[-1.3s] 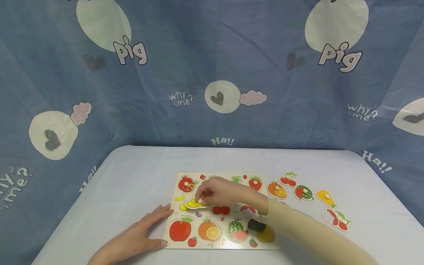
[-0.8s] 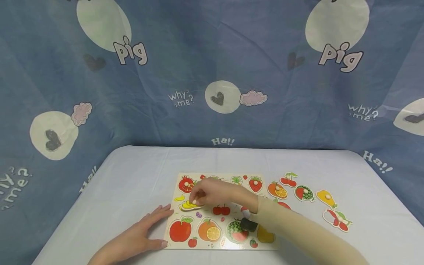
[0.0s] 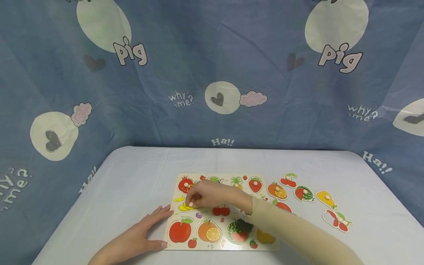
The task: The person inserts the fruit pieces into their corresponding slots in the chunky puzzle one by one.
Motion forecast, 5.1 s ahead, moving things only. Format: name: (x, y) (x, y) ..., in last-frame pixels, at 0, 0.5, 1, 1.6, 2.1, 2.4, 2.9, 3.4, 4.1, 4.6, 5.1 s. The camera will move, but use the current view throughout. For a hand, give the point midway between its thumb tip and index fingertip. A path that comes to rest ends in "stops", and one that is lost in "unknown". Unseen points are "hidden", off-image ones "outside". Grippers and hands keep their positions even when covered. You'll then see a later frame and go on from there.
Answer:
right hand: (184, 206) (186, 202) (189, 198) (199, 199) (212, 197) (222, 195) (238, 189) (252, 185) (270, 180) (278, 177) (279, 176)

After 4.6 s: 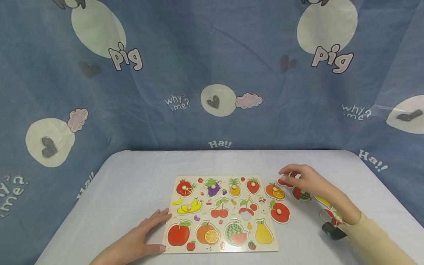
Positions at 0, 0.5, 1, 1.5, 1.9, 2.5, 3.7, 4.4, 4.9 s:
red cherry puzzle piece: (286, 180) (286, 180) (286, 180) (286, 180) (285, 180) (282, 180) (268, 190) (257, 194) (250, 197)
right hand: (275, 177) (277, 176) (278, 178) (277, 179) (276, 179) (273, 178) (260, 187) (248, 192) (241, 194)

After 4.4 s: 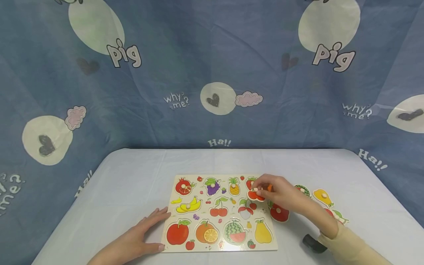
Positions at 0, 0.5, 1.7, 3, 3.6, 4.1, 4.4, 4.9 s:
red cherry puzzle piece: (256, 194) (249, 196) (226, 204) (219, 208) stops
right hand: (248, 191) (240, 193) (218, 201) (210, 206) (210, 207) (210, 205) (215, 204) (224, 202)

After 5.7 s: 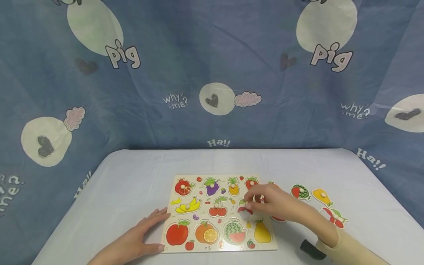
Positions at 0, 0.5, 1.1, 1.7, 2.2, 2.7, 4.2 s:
right hand: (240, 205) (252, 208) (270, 212) (290, 215) (302, 218) (313, 218) (323, 217)

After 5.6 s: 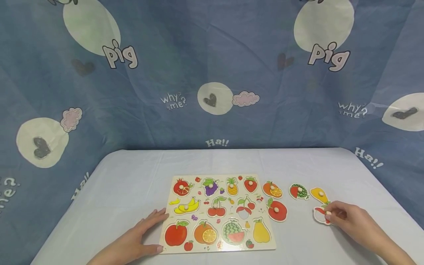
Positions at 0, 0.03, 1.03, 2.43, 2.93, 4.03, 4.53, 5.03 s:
red and white lychee puzzle piece: (325, 213) (324, 214) (307, 210) (281, 204) (273, 204) (254, 208) (249, 210) (246, 210)
right hand: (317, 215) (317, 214) (300, 208) (273, 202) (266, 203) (249, 206) (244, 206) (240, 207)

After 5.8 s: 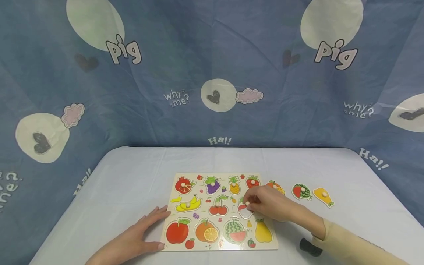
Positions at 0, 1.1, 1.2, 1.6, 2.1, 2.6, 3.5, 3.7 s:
right hand: (239, 205) (244, 200) (245, 200) (253, 199) (264, 204) (270, 209) stops

